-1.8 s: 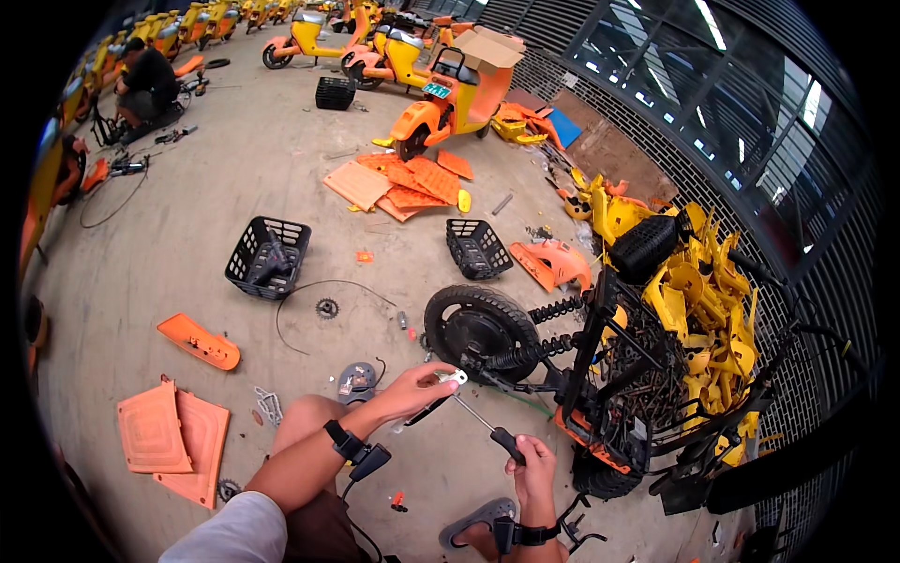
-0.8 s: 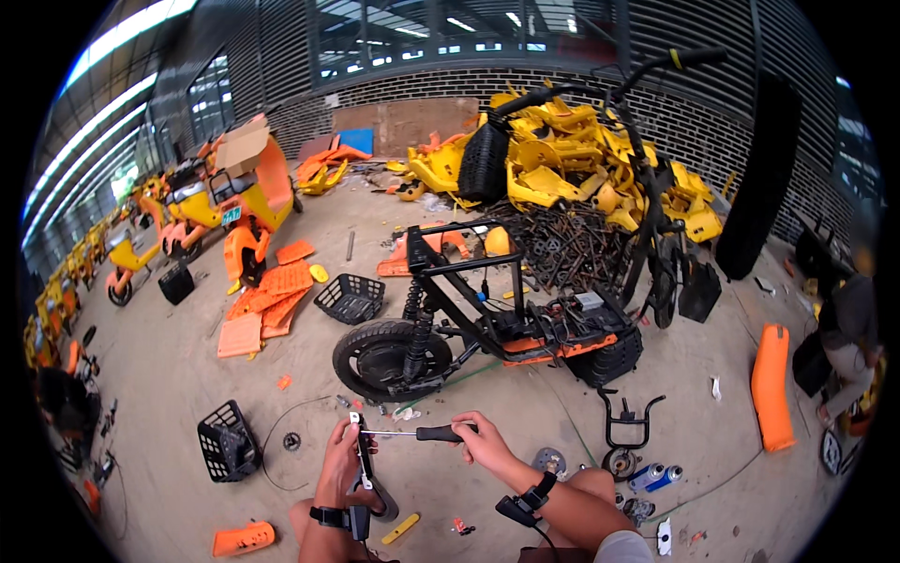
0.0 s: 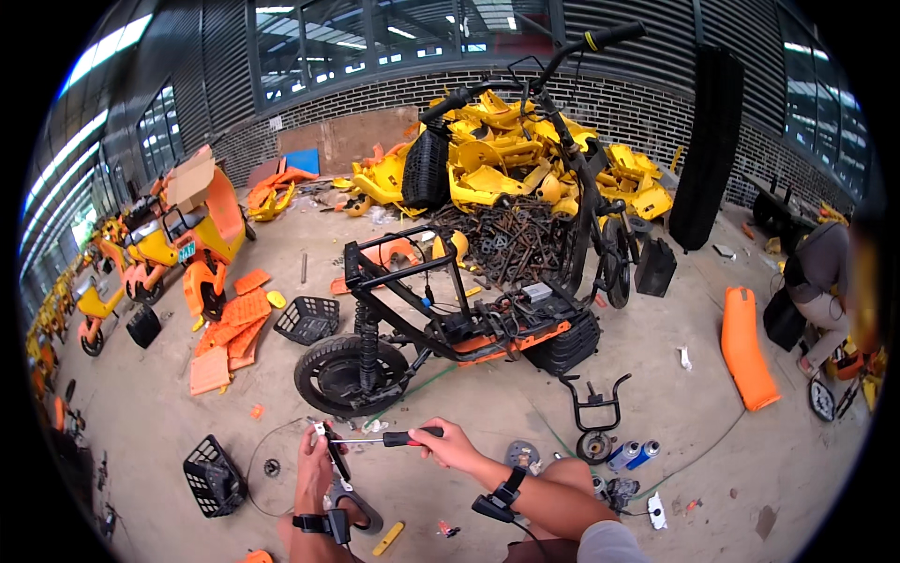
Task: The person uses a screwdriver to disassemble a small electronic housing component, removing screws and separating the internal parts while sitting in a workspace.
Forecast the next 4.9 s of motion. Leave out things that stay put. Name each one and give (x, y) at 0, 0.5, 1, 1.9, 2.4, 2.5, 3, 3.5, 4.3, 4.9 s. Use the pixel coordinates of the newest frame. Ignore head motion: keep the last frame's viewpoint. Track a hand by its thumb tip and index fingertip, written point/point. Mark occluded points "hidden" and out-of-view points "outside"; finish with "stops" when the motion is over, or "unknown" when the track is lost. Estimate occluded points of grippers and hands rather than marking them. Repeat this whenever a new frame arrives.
screwdriver with black and red handle: (388, 439) (365, 437) (389, 427) (392, 449) (404, 439) (403, 439) (387, 434) (388, 422) (391, 434) (397, 441)
black oval electronic housing with white back and cable: (335, 455) (313, 461) (335, 455) (343, 471) (357, 462) (358, 462) (353, 463) (328, 438) (313, 439) (343, 455)
left hand: (321, 435)/(324, 424) (295, 439)/(306, 431) (322, 431)/(330, 431) (336, 442)/(348, 453) (348, 432)/(366, 446) (344, 432)/(365, 442) (336, 433)/(359, 441) (313, 427)/(317, 415) (319, 436)/(304, 419) (339, 428)/(350, 422)
right hand: (415, 434)/(421, 435) (388, 432)/(390, 425) (409, 424)/(409, 416) (408, 443)/(409, 432) (427, 430)/(428, 415) (428, 430)/(429, 417) (412, 432)/(411, 409) (402, 411)/(406, 398) (410, 432)/(407, 430) (418, 448)/(422, 432)

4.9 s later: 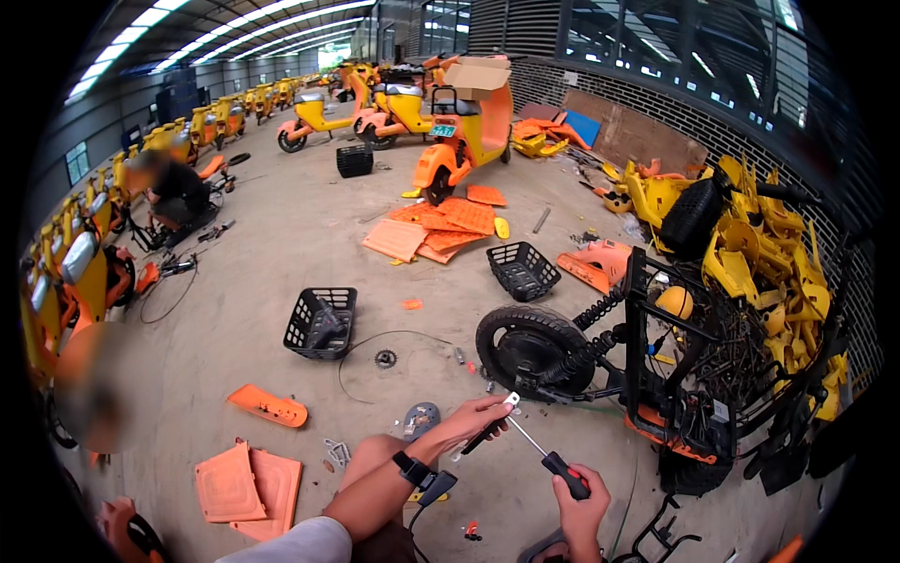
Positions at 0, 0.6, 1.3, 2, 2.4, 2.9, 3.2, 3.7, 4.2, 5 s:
screwdriver with black and red handle: (547, 457) (554, 465) (515, 449) (524, 446) (574, 533) outside (601, 559) (542, 506) (639, 488) (633, 502)
black oval electronic housing with white back and cable: (487, 426) (496, 433) (466, 418) (462, 418) (566, 480) (551, 481) (492, 461) (492, 436) (484, 438) (525, 449)
left hand: (510, 405)/(517, 403) (522, 415)/(528, 404) (483, 392)/(495, 386) (479, 416)/(489, 417) (598, 471)/(586, 474) (580, 457)/(583, 472) (507, 424)/(533, 443) (495, 398)/(518, 412) (490, 405)/(514, 412) (517, 423)/(545, 397)
right hand: (559, 478)/(574, 468) (578, 477)/(567, 485) (520, 463)/(518, 473) (528, 479)/(524, 481) (573, 539)/(554, 534) outside unknown

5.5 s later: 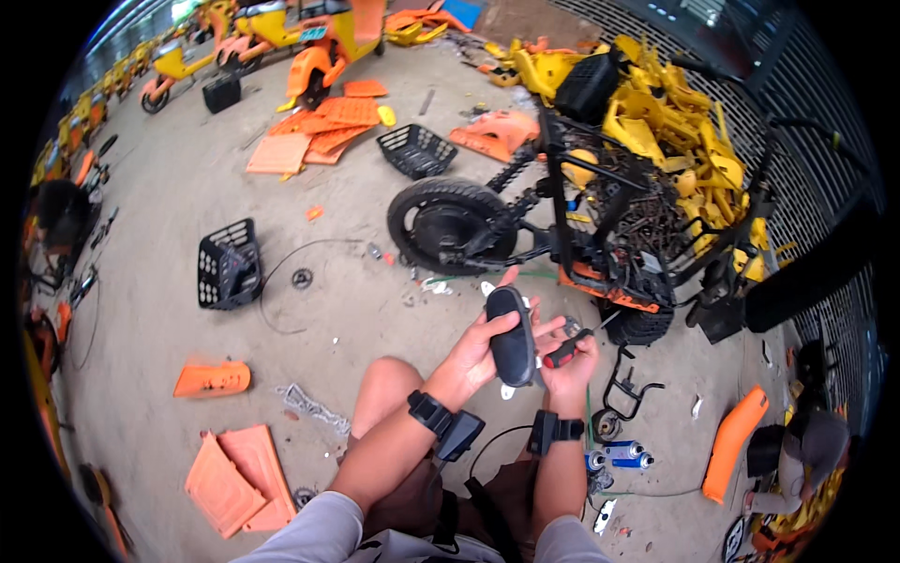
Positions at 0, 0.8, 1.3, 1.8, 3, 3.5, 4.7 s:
screwdriver with black and red handle: (584, 335) (657, 465) (503, 360) (544, 348) (551, 343) (533, 362) (567, 361)
black oval electronic housing with white back and cable: (510, 336) (519, 322) (449, 329) (500, 338) (510, 347) (486, 390) (505, 403)
left hand: (514, 315)/(512, 269) (512, 276)/(535, 285) (432, 292)/(453, 279) (491, 330)/(486, 292) (478, 351)/(478, 342) (453, 364)/(457, 346) (471, 373)/(479, 377)
right hand: (581, 343)/(560, 318) (662, 457)/(647, 453) (494, 363)/(485, 368) (530, 362)/(516, 361) (527, 358)/(535, 356) (524, 396)/(517, 376) (557, 395)/(539, 375)

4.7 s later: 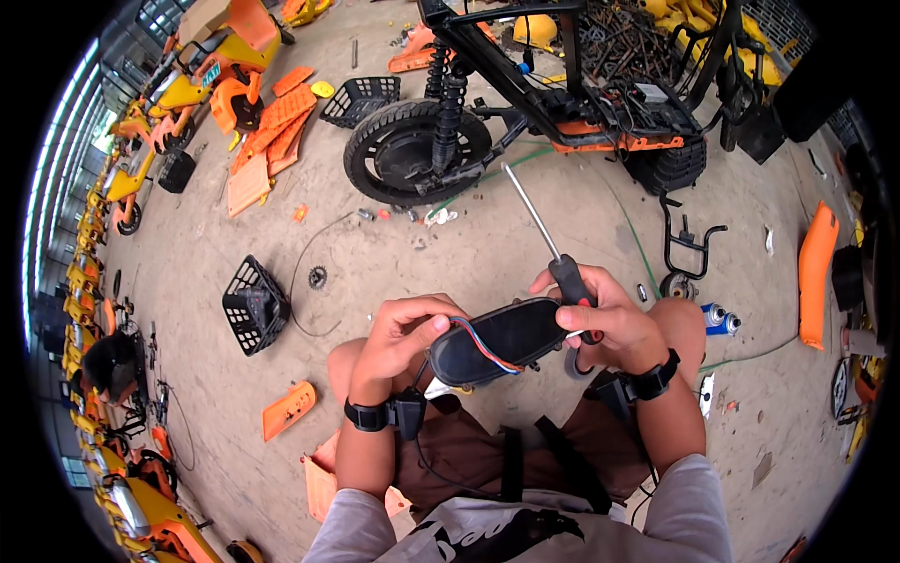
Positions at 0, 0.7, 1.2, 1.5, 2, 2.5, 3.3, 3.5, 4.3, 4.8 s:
screwdriver with black and red handle: (561, 260) (544, 260) (551, 259) (554, 260) (554, 259) (562, 262) (555, 261) (547, 265) (546, 265) (546, 274)
black oval electronic housing with white back and cable: (499, 342) (478, 267) (483, 261) (487, 262) (483, 267) (495, 261) (490, 262) (480, 263) (480, 255) (503, 249)
left hand: (446, 319)/(462, 318) (445, 285)/(453, 268) (443, 281)/(437, 251) (447, 283)/(439, 254) (408, 265)/(416, 256) (401, 261)/(416, 253) (435, 267)/(437, 255) (443, 270)/(444, 259) (471, 268)/(468, 269) (471, 245)/(467, 237)
right hand: (558, 314)/(535, 290) (535, 270)/(522, 272) (539, 265)/(528, 269) (541, 263)/(532, 269) (539, 267)/(530, 270) (544, 263)/(536, 269) (544, 266)/(535, 273) (534, 272)/(526, 276) (524, 273)/(517, 270) (541, 270)/(528, 278)

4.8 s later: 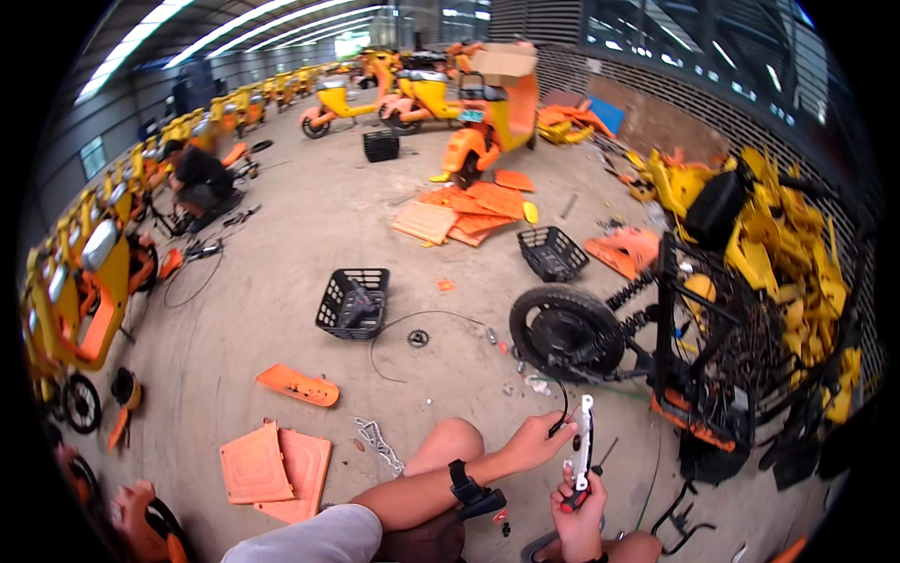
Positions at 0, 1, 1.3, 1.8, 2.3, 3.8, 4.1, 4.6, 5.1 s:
screwdriver with black and red handle: (592, 474) (607, 473) (602, 474) (600, 474) (590, 475) (562, 461) (564, 460) (592, 476) (558, 462)
black oval electronic housing with white back and cable: (584, 442) (577, 441) (575, 441) (520, 473) (549, 468) (585, 451) (550, 459) (575, 447) (565, 466)
left hand: (573, 426)/(571, 419) (565, 429)/(552, 435) (561, 432)/(550, 432) (562, 440)/(551, 440) (556, 454)/(541, 459) (561, 436)/(568, 441) (563, 449)/(570, 440) (550, 437)/(564, 429) (525, 486)/(545, 483)
right hand: (591, 470)/(579, 469) (589, 474)/(588, 471) (588, 471)/(584, 472) (587, 471)/(584, 476) (579, 473)/(573, 470) (556, 479)/(566, 464) (559, 478)/(569, 465) (583, 474)/(575, 467) (556, 461)/(541, 452)

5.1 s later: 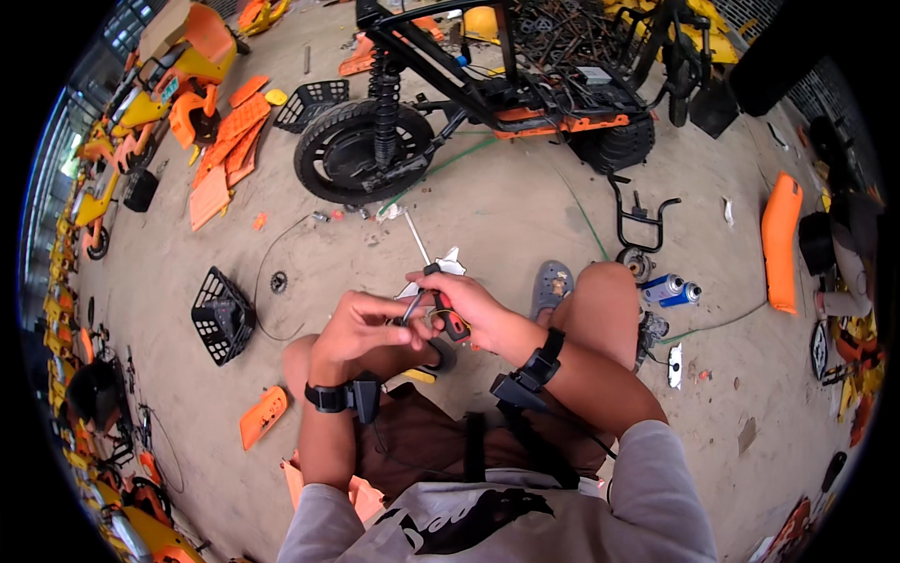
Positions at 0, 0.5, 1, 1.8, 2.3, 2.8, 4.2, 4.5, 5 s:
screwdriver with black and red handle: (433, 273) (468, 234) (464, 314) (481, 240) (516, 234) (515, 229) (516, 228) (502, 232) (433, 258)
black oval electronic housing with white back and cable: (436, 274) (462, 228) (449, 231) (367, 237) (449, 225) (389, 218) (417, 238) (426, 236) (410, 227)
left hand: (408, 333)/(425, 312) (425, 277)/(448, 290) (451, 244)/(469, 240) (380, 264)/(365, 245) (432, 243)/(430, 232) (375, 228)/(384, 219) (411, 259)/(400, 244) (412, 254)/(413, 248) (403, 260)/(407, 256)
right hand: (425, 276)/(411, 279) (465, 271)/(450, 249) (466, 329)/(460, 318) (464, 258)/(458, 243) (509, 235)/(494, 229) (504, 235)/(494, 227) (503, 242)/(482, 228) (494, 240)/(464, 236) (427, 291)/(405, 249)

